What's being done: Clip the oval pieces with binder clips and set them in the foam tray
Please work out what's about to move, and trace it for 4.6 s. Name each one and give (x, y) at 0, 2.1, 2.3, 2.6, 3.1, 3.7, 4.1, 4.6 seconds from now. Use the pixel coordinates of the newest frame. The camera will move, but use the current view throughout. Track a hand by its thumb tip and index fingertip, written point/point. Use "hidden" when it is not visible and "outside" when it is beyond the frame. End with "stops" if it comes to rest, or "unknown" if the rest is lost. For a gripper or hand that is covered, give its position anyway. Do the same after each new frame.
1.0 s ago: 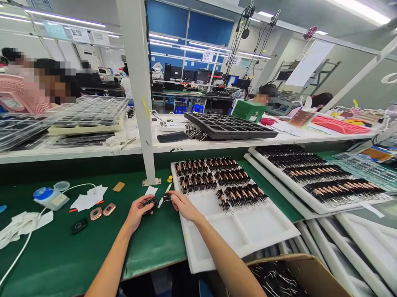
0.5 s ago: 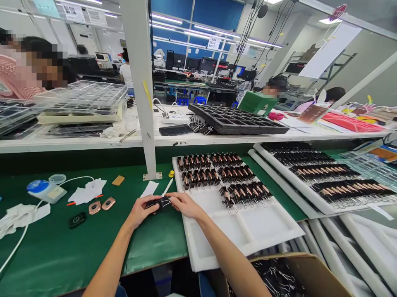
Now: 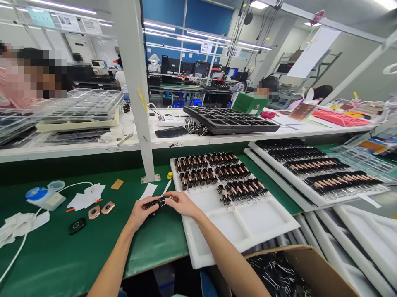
black oval piece with binder clip: (154, 204) (215, 189) (218, 190) (215, 192) stops
black binder clip: (163, 202) (217, 194) (222, 197) (218, 199) stops
black oval piece: hidden (116, 208) (116, 209) (116, 209) (115, 212) (133, 211) (137, 216) (144, 217)
black binder clip: hidden hidden hidden hidden hidden hidden (279, 283) (186, 202)
right hand: (166, 198)/(162, 197) (218, 195)/(219, 197) (222, 199)/(225, 195) (274, 264)/(276, 263) (243, 286)/(238, 281) (257, 283)/(253, 285) (280, 289)/(277, 295) (194, 203)/(191, 213)

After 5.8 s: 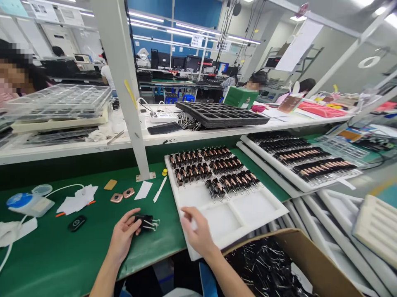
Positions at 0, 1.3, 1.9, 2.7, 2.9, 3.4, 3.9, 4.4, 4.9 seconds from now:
black oval piece: (140, 220) (134, 216) (135, 216) (136, 217) (137, 217) (142, 215) (139, 212) (141, 214) (143, 217)
black binder clip: (149, 223) (132, 228) (133, 228) (135, 229) (136, 230) (142, 227) (142, 219) (142, 222) (144, 225)
black binder clip: hidden hidden hidden hidden (264, 246) (175, 191) (159, 208) (160, 212) (158, 216)
left hand: (142, 219)/(140, 208) (137, 215)/(136, 207) (138, 217)/(136, 207) (138, 217)/(137, 208) (140, 217)/(139, 208) (147, 216)/(146, 206) (147, 211)/(148, 204) (149, 214)/(151, 207) (152, 219)/(155, 211)
right hand: (186, 220)/(184, 216) (264, 260)/(265, 269) (249, 288)/(253, 291) unknown

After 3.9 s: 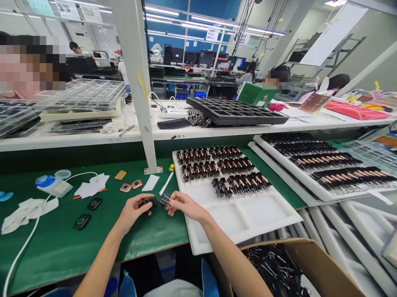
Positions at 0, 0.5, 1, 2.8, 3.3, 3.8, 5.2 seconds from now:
black oval piece: (145, 202) (147, 204) (149, 208) (210, 186) stops
black binder clip: (148, 210) (147, 213) (149, 215) (208, 182) stops
black binder clip: (164, 200) (165, 205) (163, 208) (212, 192) stops
rose-gold oval piece: (136, 184) (136, 184) (136, 184) (158, 194) (155, 202) (156, 202) (161, 199)
left hand: (153, 202)/(154, 196) (155, 205)/(157, 199) (157, 210)/(160, 203) (158, 196)/(158, 190) (158, 204)/(159, 199) (158, 204)/(159, 199) (162, 200)/(163, 194)
right hand: (170, 202)/(169, 203) (171, 200)/(166, 206) (168, 205)/(163, 210) (247, 279)/(248, 281) unknown

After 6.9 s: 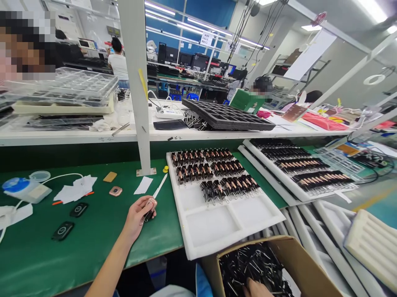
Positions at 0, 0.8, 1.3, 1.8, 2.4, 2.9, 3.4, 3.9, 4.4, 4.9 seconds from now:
black binder clip: hidden hidden (220, 219) (189, 192) (167, 194) (167, 198) (163, 201) (164, 195) (164, 189) (165, 181)

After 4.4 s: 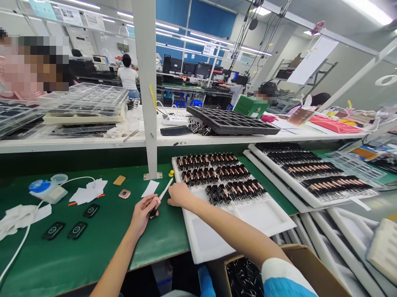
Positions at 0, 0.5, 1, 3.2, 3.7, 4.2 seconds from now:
rose-gold oval piece: (155, 203) (156, 203) (157, 206) (205, 194) stops
black binder clip: (152, 214) (153, 213) (152, 213) (203, 190) stops
black binder clip: (171, 191) (172, 184) (171, 203) (207, 201) stops
rose-gold oval piece: (125, 194) (125, 194) (125, 194) (156, 209) stops
left hand: (157, 200)/(158, 195) (158, 201)/(159, 196) (159, 205)/(159, 199) (161, 210)/(159, 205) stops
right hand: (169, 201)/(172, 194) (173, 187)/(170, 194) (174, 198)/(174, 202) unknown

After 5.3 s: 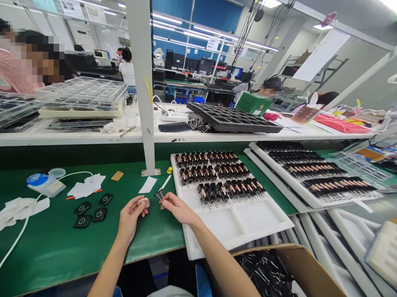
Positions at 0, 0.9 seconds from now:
black binder clip: (159, 196) (158, 205)

